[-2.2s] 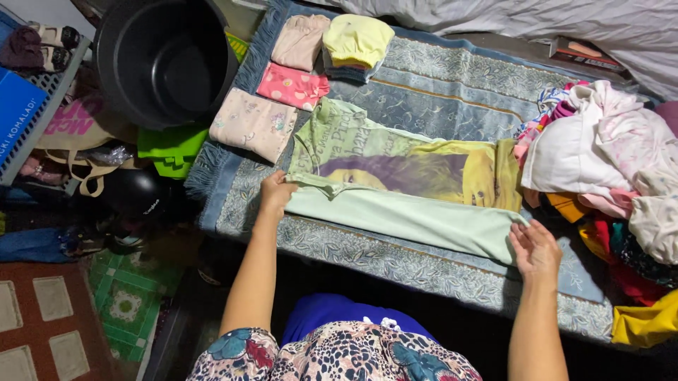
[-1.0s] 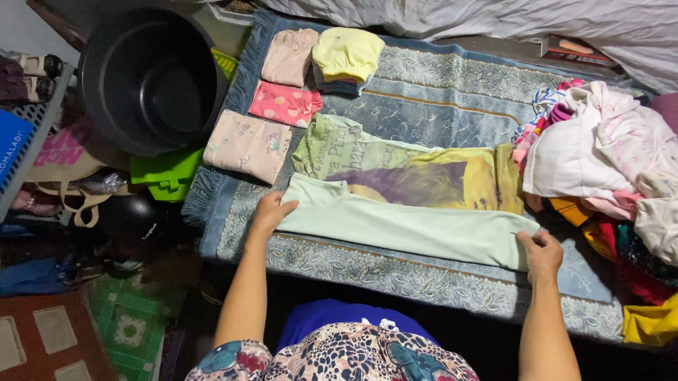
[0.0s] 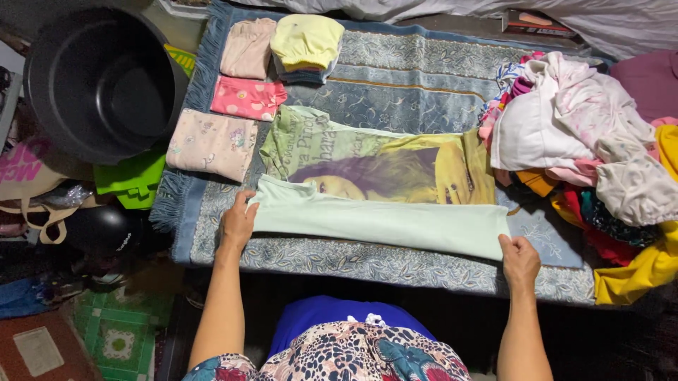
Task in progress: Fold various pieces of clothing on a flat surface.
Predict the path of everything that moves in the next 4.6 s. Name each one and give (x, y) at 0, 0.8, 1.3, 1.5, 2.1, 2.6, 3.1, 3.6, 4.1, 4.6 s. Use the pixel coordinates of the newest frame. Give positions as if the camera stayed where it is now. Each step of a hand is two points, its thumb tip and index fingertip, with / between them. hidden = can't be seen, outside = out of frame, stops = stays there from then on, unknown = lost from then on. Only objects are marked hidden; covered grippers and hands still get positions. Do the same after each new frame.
mint green printed T-shirt: (379, 188) (374, 197) (374, 195) (383, 194) (384, 203) (367, 215) (364, 225) (370, 225) (374, 225) (369, 217)
left hand: (257, 204)/(251, 193) (335, 227)/(330, 196) (305, 191)/(293, 163) (285, 166)/(279, 151) (294, 146)/(290, 135) (263, 185)/(265, 175) (266, 205)/(261, 200) (260, 208)/(252, 210) (259, 203)/(251, 201) (330, 207)/(322, 177)
right hand: (503, 236)/(508, 244) (404, 241)/(416, 214) (400, 225)/(409, 200) (413, 208)/(427, 185) (419, 174)/(427, 154) (449, 196)/(452, 180) (327, 208)/(328, 189) (305, 233)/(299, 226) (310, 231)/(304, 226) (428, 191)/(444, 166)

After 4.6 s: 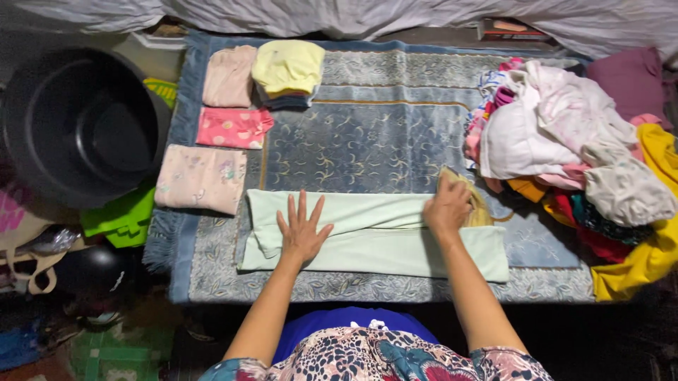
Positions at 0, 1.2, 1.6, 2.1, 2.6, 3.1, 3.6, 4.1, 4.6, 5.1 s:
mint green printed T-shirt: (373, 233) (368, 235) (371, 232) (371, 233) (370, 235) (371, 232) (370, 232) (373, 232) (379, 232) (389, 233)
left hand: (332, 227)/(321, 197) (315, 240)/(316, 235) (318, 245)/(320, 234) (336, 223)/(332, 202) (342, 221)/(332, 192) (340, 219)/(331, 191) (366, 230)/(366, 225) (379, 236)/(378, 204) (367, 224)/(357, 195) (294, 231)/(261, 211)
right hand: (430, 200)/(443, 174) (469, 225)/(483, 217) (461, 231)/(482, 218) (500, 223)/(507, 217) (508, 209)/(505, 209) (492, 220)/(507, 207) (501, 246)/(503, 235) (460, 235)/(483, 213) (447, 226)/(469, 204) (358, 247)/(362, 215)

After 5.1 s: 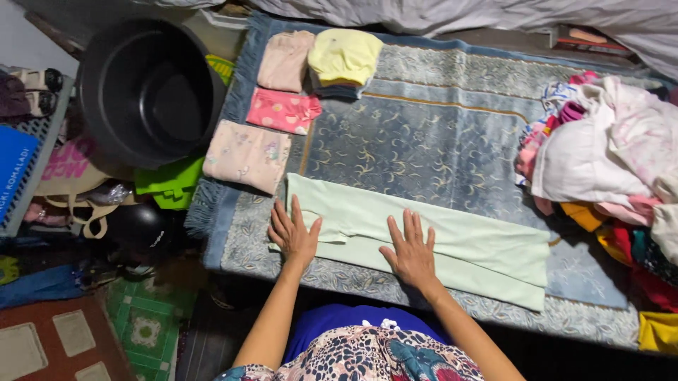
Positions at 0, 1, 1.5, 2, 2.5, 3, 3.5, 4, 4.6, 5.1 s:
mint green printed T-shirt: (415, 240) (455, 251) (463, 253) (461, 252) (463, 251) (459, 251) (454, 251) (454, 247) (454, 247) (468, 250)
left hand: (320, 221)/(292, 196) (428, 263)/(444, 236) (424, 260)/(438, 229) (427, 254)/(434, 222) (420, 238)/(428, 210) (420, 253)/(425, 214) (389, 278)/(401, 259) (400, 271)/(405, 261) (407, 239)/(395, 204) (425, 231)/(426, 225)
right hand: (381, 249)/(391, 217) (448, 243)/(444, 232) (506, 264)/(509, 242) (510, 264)/(518, 241) (515, 243)/(525, 250) (468, 240)/(491, 220) (492, 317)/(504, 298) (504, 286)/(512, 267) (476, 252)/(501, 236) (469, 256)/(458, 239)

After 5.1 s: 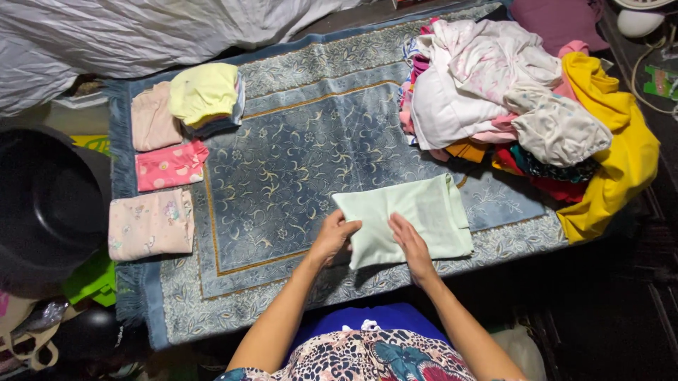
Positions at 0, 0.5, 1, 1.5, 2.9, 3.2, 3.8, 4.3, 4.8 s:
mint green printed T-shirt: (405, 221) (425, 215) (425, 218) (357, 223) (359, 221) (359, 220) (360, 221) stops
left hand: (359, 222)/(360, 215) (395, 205)/(404, 193) (403, 197)/(396, 188) (337, 246)/(332, 238) (351, 217)/(341, 191) (357, 226)/(346, 199) (341, 214)/(326, 190) (361, 225)/(351, 198) (364, 228)/(351, 200)
right hand: (405, 227)/(396, 214) (445, 223)/(447, 199) (444, 224)/(462, 215) (365, 189)/(362, 177) (362, 209)/(360, 184) (364, 222)/(363, 197) (371, 210)/(372, 183) (370, 218)/(368, 190) (368, 225)/(364, 200)

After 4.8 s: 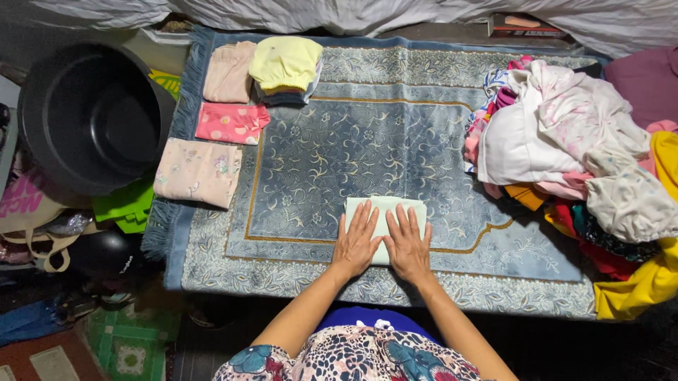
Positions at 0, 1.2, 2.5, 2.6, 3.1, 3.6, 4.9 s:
mint green printed T-shirt: (383, 231) (386, 217) (379, 209) stops
left hand: (381, 239)/(376, 209) (357, 203)/(360, 197) (357, 227)/(358, 197) (359, 218)/(359, 188) (371, 218)/(370, 189) (351, 211)/(355, 190) (356, 213)/(338, 185)
right hand: (384, 237)/(389, 212) (413, 212)/(417, 201) (391, 230)/(394, 205) (391, 220)/(392, 197) (384, 216)/(388, 189) (397, 213)/(411, 190) (403, 219)/(421, 194)

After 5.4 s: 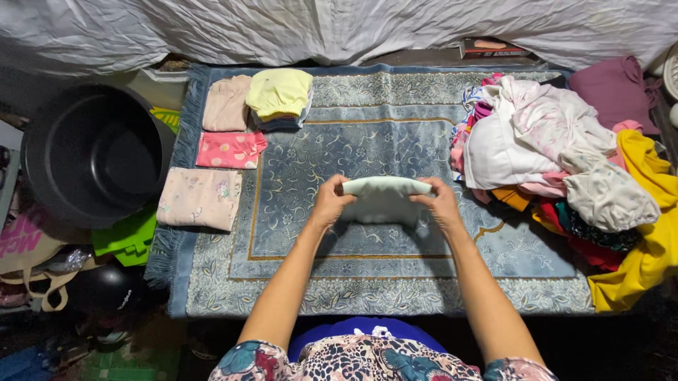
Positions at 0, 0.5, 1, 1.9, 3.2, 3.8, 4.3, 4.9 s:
mint green printed T-shirt: (386, 198) (378, 213) stops
left hand: (356, 198)/(352, 188) (336, 231)/(347, 226) (371, 220)/(367, 194) (372, 220)/(368, 195) (375, 218)/(368, 191) (369, 216)/(364, 190) (371, 218)/(368, 193) (374, 217)/(371, 192)
right hand: (411, 200)/(416, 190) (410, 234)/(408, 231) (377, 219)/(379, 196) (379, 219)/(380, 196) (378, 218)/(380, 194) (382, 218)/(388, 192) (381, 217)/(382, 193) (381, 216)/(381, 193)

